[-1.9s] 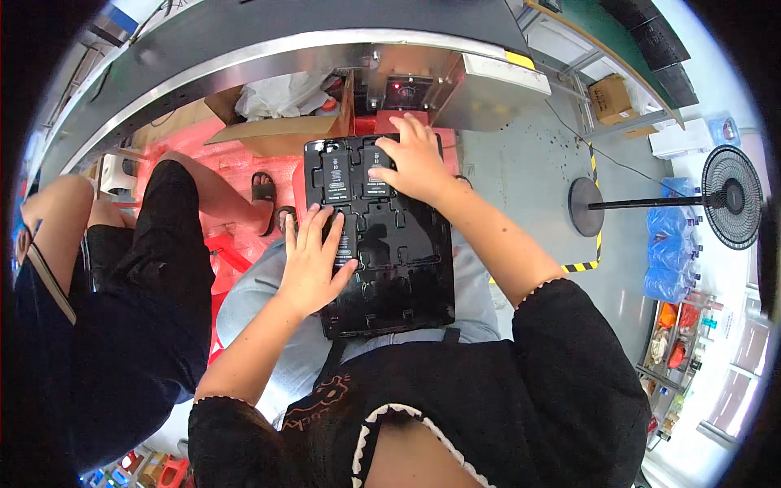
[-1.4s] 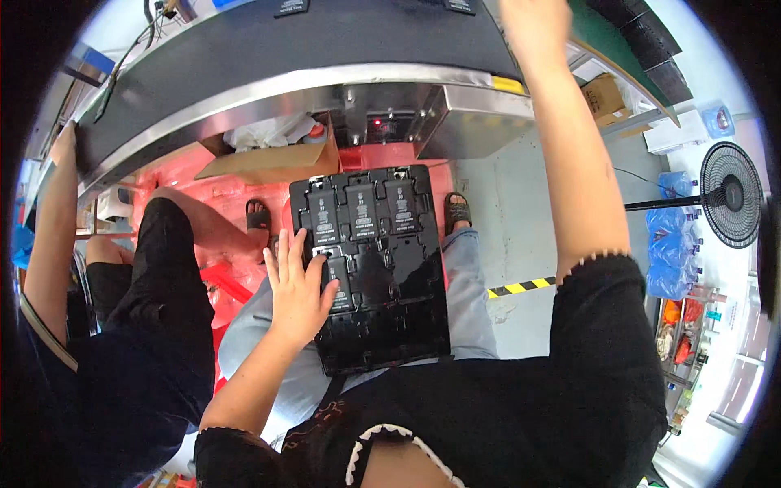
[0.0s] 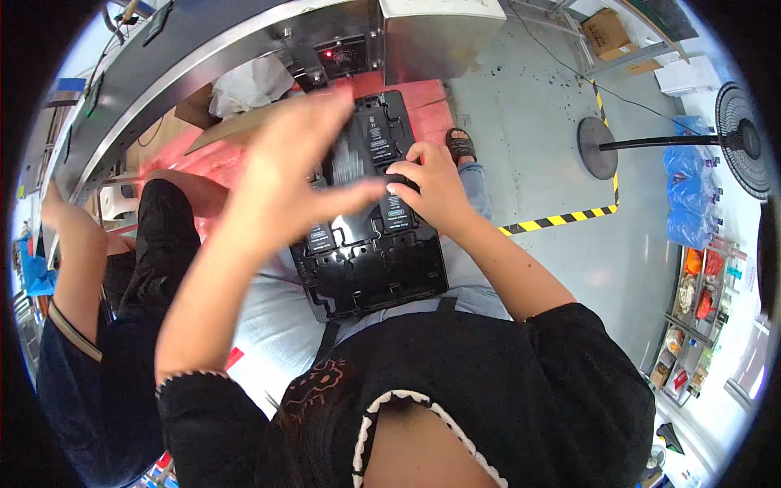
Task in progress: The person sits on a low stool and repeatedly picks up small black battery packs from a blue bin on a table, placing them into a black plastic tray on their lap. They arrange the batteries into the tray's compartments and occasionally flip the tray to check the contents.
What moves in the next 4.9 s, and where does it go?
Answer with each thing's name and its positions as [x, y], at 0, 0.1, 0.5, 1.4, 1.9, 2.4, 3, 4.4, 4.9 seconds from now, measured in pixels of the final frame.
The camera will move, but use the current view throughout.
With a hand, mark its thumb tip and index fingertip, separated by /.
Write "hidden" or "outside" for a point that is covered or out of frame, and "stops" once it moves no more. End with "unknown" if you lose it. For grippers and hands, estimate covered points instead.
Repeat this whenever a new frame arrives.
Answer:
black battery pack: [347, 156] [356, 205] [361, 209] [355, 205] [355, 205] [355, 205] [355, 205] [355, 205] hidden
black battery pack: hidden hidden hidden outside [364, 224] [372, 277] stops
black battery pack: hidden hidden hidden hidden hidden [322, 257] [342, 279] stops
black plastic tray: hidden hidden hidden [59, 185] [59, 185] [59, 185] [59, 185] [231, 112] [271, 214]
left hand: [369, 180]/[355, 98] [367, 232]/[359, 169] [366, 229]/[362, 189] outside unknown
right hand: [394, 189]/[393, 170] [392, 189]/[389, 168] [392, 106]/[383, 93] outside [369, 220]/[359, 199] [382, 265]/[373, 248] [374, 236]/[371, 214] [407, 238]/[394, 220] [416, 233]/[416, 220]

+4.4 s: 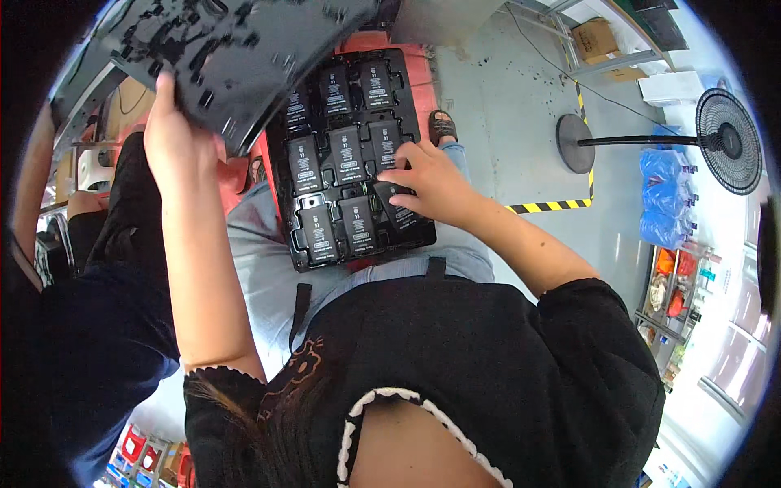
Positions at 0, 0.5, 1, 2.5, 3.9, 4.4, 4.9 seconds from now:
black plastic tray: [238, 49] [267, 141] [309, 181] [350, 154] stops
black battery pack: hidden hidden hidden outside [298, 96] stops
black battery pack: hidden hidden hidden outside [338, 86] stops
black battery pack: hidden hidden hidden hidden outside [385, 78] [378, 79]
black battery pack: hidden hidden hidden hidden hidden [190, 56] [302, 154]
left hand: [167, 75]/[187, 65] [148, 191]/[171, 173] [199, 238]/[212, 223] unknown
right hand: [396, 193]/[385, 173] [407, 187]/[406, 177] [418, 168]/[413, 159] outside outside [396, 105]/[374, 55] [389, 54]/[381, 39]

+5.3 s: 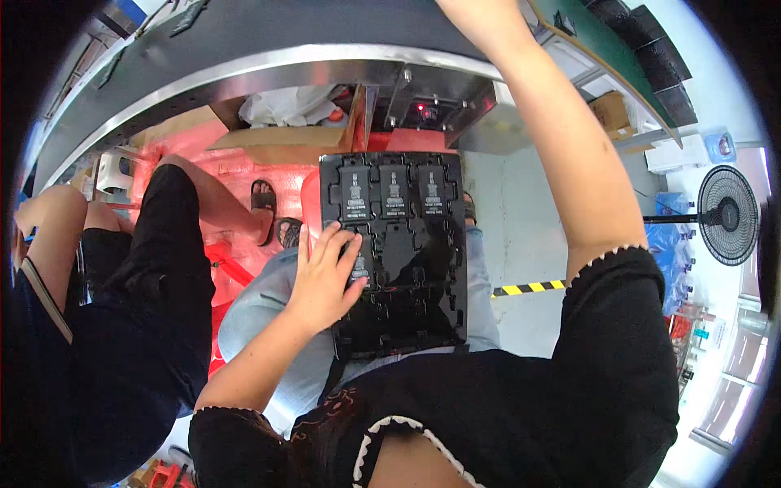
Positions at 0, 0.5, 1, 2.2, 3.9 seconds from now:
black battery pack: hidden [380, 12] [434, 247] [430, 253] [430, 253]
black battery pack: [187, 18] [187, 18] hidden [391, 256] [391, 257]
left hand: [359, 283]/[359, 238] [250, 19]/outside outside [379, 279]/[395, 230] [298, 177]/[306, 83]
right hand: outside [396, 21]/outside [445, 274]/[428, 227] [475, 198]/[474, 169] [411, 330]/[394, 308]

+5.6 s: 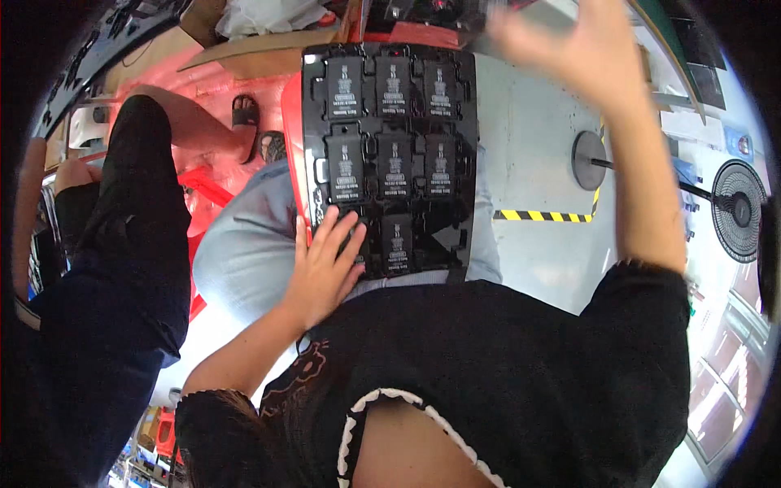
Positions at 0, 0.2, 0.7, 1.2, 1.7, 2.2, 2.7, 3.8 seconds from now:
black battery pack: [491, 22] [446, 228] [432, 233] [439, 240] hidden hidden hidden hidden
black plastic tray: [104, 43] [104, 43] hidden [246, 69] [393, 166] [389, 163] [384, 164] [405, 147]
left hand: [357, 270]/[362, 229] [350, 256]/[354, 215] unknown
right hand: [490, 76]/outside [453, 247]/[440, 186] [437, 244]/[430, 212] [470, 230]/[473, 203] [458, 146]/[478, 135] [458, 140]/[446, 136] [461, 227]/[450, 237] [479, 17]/outside

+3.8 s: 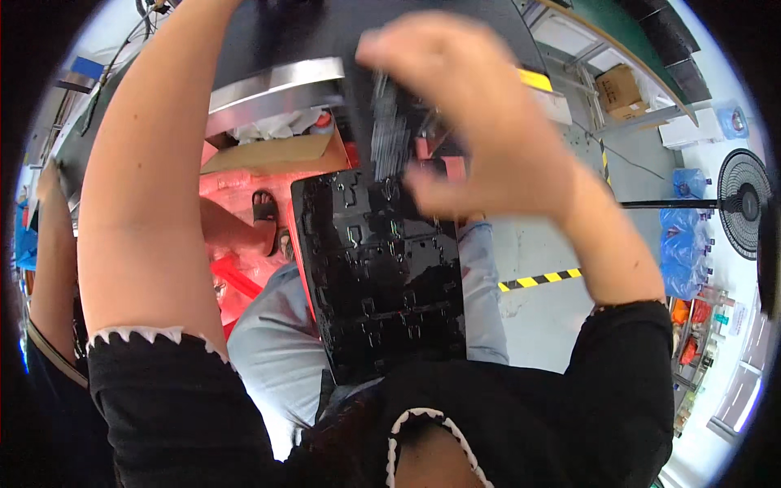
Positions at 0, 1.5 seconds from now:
black battery pack: [388, 124] [371, 212]
left hand: outside [342, 190]/[359, 158]
right hand: [423, 149]/[379, 54] outside

